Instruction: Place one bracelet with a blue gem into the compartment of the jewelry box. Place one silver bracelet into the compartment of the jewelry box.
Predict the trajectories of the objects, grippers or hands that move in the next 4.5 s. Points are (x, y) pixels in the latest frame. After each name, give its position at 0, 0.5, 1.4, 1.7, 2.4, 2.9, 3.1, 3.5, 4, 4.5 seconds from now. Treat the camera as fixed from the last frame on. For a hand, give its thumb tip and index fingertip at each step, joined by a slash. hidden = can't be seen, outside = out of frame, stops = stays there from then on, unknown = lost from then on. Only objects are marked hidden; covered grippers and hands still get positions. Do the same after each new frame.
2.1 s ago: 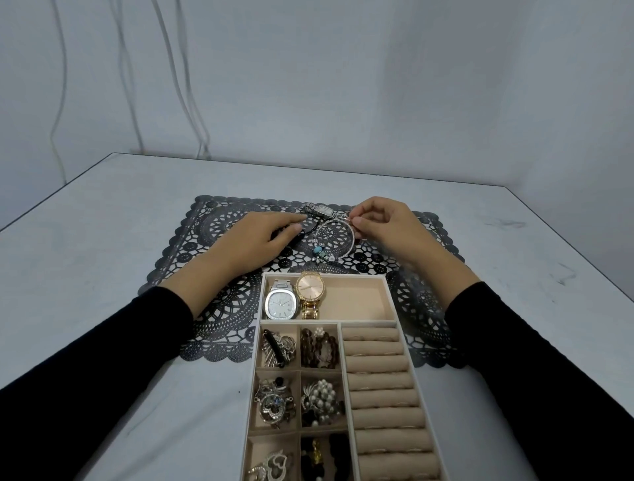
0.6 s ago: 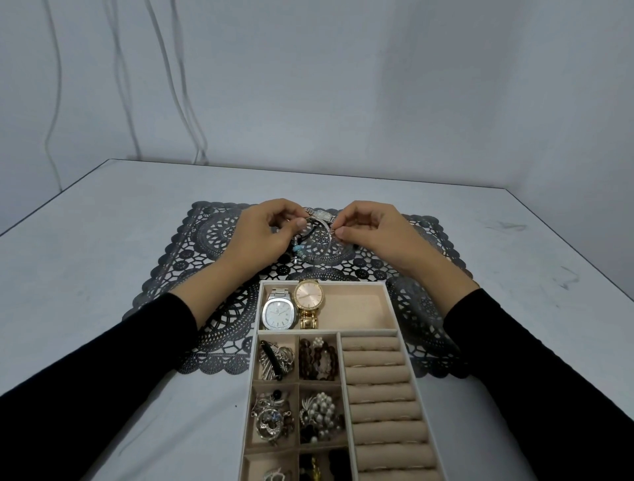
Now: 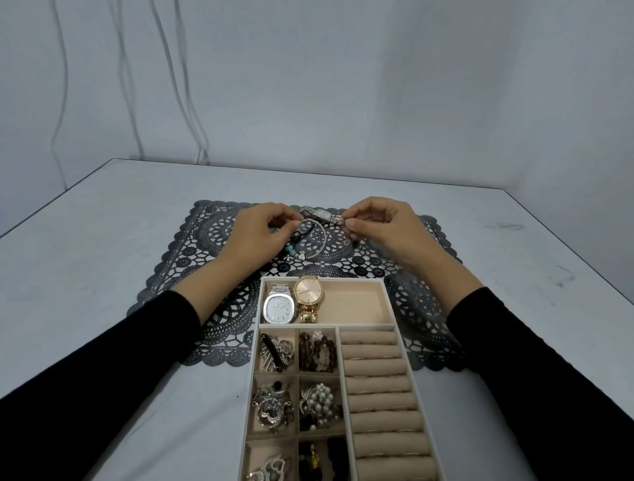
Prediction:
small silver jewelry piece: (346, 227) (346, 231) (344, 252) (323, 306) (322, 354) (317, 352) hidden hidden hidden hidden
left hand: (297, 221)/(300, 218) (287, 223)/(291, 215) (247, 278)/(241, 248) (247, 287)/(241, 258) (247, 287)/(241, 258) (250, 282)/(245, 253) (253, 273)/(253, 246) (268, 250)/(271, 228) (297, 217)/(303, 204) (312, 207)/(319, 203)
right hand: (349, 225)/(345, 219) (349, 235)/(349, 224) (352, 258)/(344, 241) (336, 311)/(324, 291) (332, 343)/(317, 343) (319, 344)/(308, 342) (324, 304)/(310, 298) (348, 230)/(341, 224) (371, 217)/(366, 210) (370, 222)/(361, 214)

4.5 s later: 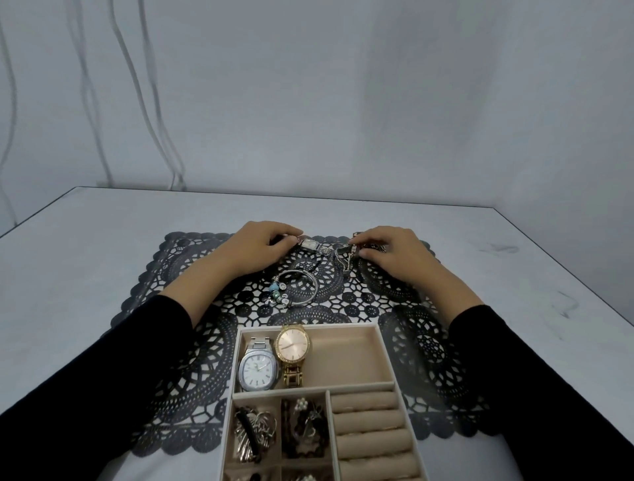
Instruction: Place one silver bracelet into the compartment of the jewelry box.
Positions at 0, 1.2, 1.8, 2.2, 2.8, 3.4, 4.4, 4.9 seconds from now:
silver watch with rectangular face: (310, 244) (312, 250) (308, 242) (299, 242) (283, 232) (243, 278) (237, 307) (237, 307)
silver watch with dark round face: (349, 252) (348, 242) (346, 243) (347, 245) (353, 248) (343, 307) (319, 373) (316, 377)
left hand: (296, 237)/(303, 232) (301, 235)/(298, 239) (308, 219)/(311, 218) (297, 226)/(308, 227) (286, 225)/(291, 206) (251, 271)/(251, 235) (242, 296)/(239, 261) (242, 298)/(238, 262)
right hand: (360, 252)/(350, 243) (353, 234)/(348, 223) (354, 232)/(348, 226) (353, 233)/(348, 228) (357, 231)/(354, 222) (355, 280)/(345, 263) (330, 347)/(318, 332) (322, 342)/(311, 331)

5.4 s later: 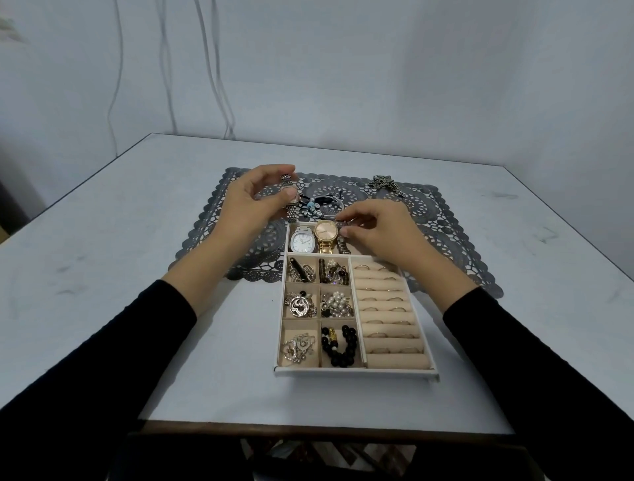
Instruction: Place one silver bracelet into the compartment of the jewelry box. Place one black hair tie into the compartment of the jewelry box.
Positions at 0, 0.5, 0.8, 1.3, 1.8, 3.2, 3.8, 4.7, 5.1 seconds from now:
silver watch with rectangular face: (291, 199) (296, 196) (320, 194) (374, 222) (370, 238) (361, 245) stops
left hand: (295, 192)/(292, 168) (300, 190)/(298, 165) (327, 190)/(323, 164) (381, 219)/(387, 193) (378, 246)/(385, 225) (363, 234)/(368, 221) (364, 226)/(370, 221) (297, 195)/(307, 187) (307, 196)/(317, 192)
right hand: (340, 229)/(335, 215) (348, 219)/(344, 208) (394, 225)/(393, 205) (406, 242)/(411, 226) (405, 243)/(409, 226) (406, 243)/(410, 223) (407, 243)/(410, 223) (388, 202)/(384, 188) (353, 204)/(343, 194)

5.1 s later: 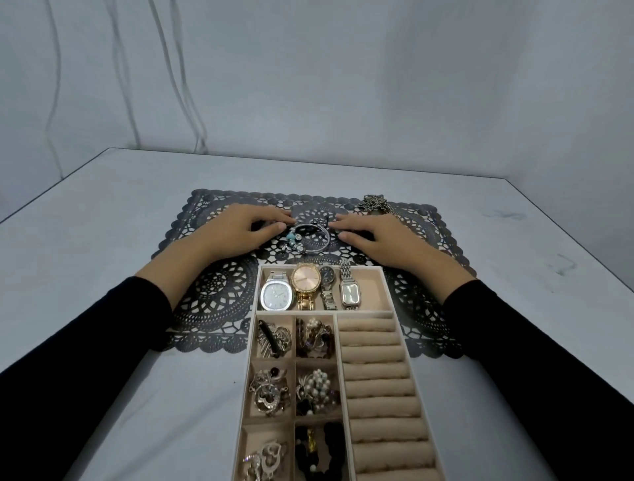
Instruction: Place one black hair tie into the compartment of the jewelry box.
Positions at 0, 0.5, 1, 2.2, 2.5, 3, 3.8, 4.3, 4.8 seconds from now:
silver bangle with blue charm: (309, 238) (311, 239) (339, 233) (342, 227) (342, 227) (359, 224) (387, 225) (367, 273) (360, 287)
black cord bracelet: (306, 228) (304, 229) (291, 220) (288, 221) (293, 219) (286, 217) (281, 215) (288, 217) (294, 223)
left hand: (286, 226)/(297, 220) (285, 226)/(299, 220) (270, 216)/(278, 212) (269, 214)/(272, 214) (284, 225)/(288, 218) (271, 229)/(279, 221) (264, 216)/(267, 213) (268, 221)/(274, 212) (274, 227)/(280, 217)
right hand: (341, 235)/(328, 222) (331, 237)/(321, 220) (362, 235)/(353, 229) (354, 232)/(348, 230) (354, 237)/(347, 231) (368, 213)/(361, 208) (404, 202)/(401, 194) (384, 253)/(379, 240) (374, 264)/(367, 258)

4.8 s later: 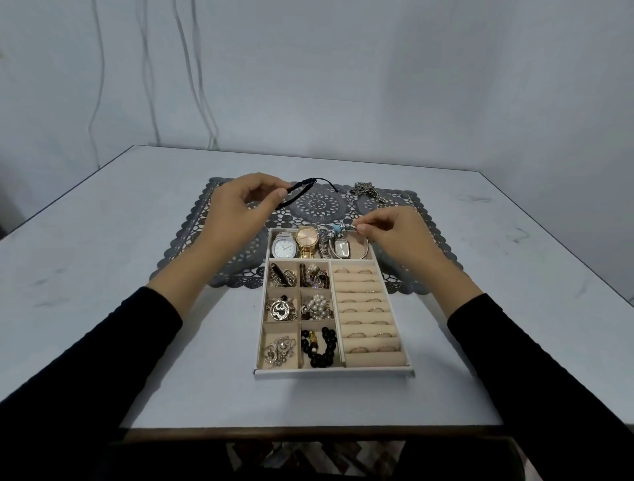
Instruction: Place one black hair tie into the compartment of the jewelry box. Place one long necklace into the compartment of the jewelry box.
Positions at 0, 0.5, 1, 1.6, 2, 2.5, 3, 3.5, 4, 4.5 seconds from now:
black cord bracelet: (297, 190) (299, 194) (315, 222) (321, 252) (321, 252) (307, 253) stops
long silver chain necklace: (366, 191) (366, 191) (366, 191) (366, 191) (366, 191) (366, 191) (362, 192) (327, 194) (326, 203) (312, 204)
left hand: (283, 193)/(287, 186) (284, 196)/(288, 189) (298, 220)/(304, 212) (302, 254)/(312, 248) (297, 255)/(311, 249) (288, 198)/(297, 192) (301, 199)/(304, 188) (315, 193)/(321, 181) (305, 198)/(311, 196) (290, 188)/(293, 187)
right hand: (360, 227)/(355, 222) (375, 217)/(369, 211) (389, 243)/(393, 230) (388, 244)/(393, 243) (388, 244)/(393, 247) (388, 220)/(392, 210) (362, 194)/(365, 183) (340, 196)/(328, 188) (358, 196)/(350, 194) (341, 194)/(335, 190)

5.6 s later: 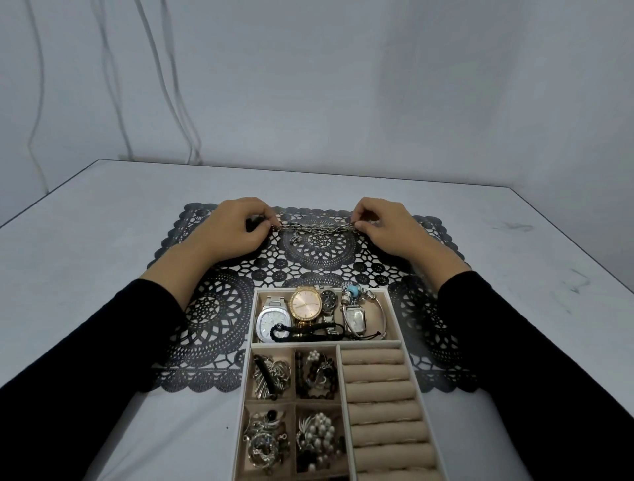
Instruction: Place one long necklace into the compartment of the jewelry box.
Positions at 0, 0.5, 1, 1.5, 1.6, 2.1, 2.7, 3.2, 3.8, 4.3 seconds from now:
long silver chain necklace: (315, 229) (318, 230) (301, 228) (323, 228) (322, 227) (316, 226) (306, 226) (307, 227) (316, 234) (324, 223)
left hand: (268, 223)/(276, 225) (281, 227)/(283, 224) (273, 223)/(274, 223) (270, 225)/(272, 221) (266, 224)/(267, 223) (244, 206)/(247, 207) (237, 213)/(246, 212) (231, 222)/(233, 220) (237, 223)/(238, 221) (231, 211)/(232, 209)
right hand: (357, 223)/(354, 224) (356, 224)/(351, 224) (324, 243)/(311, 240) (370, 236)/(370, 231) (374, 234)/(373, 234) (389, 220)/(388, 218) (370, 225)/(368, 218) (383, 232)/(383, 228) (391, 236)/(392, 230) (418, 228)/(420, 220)

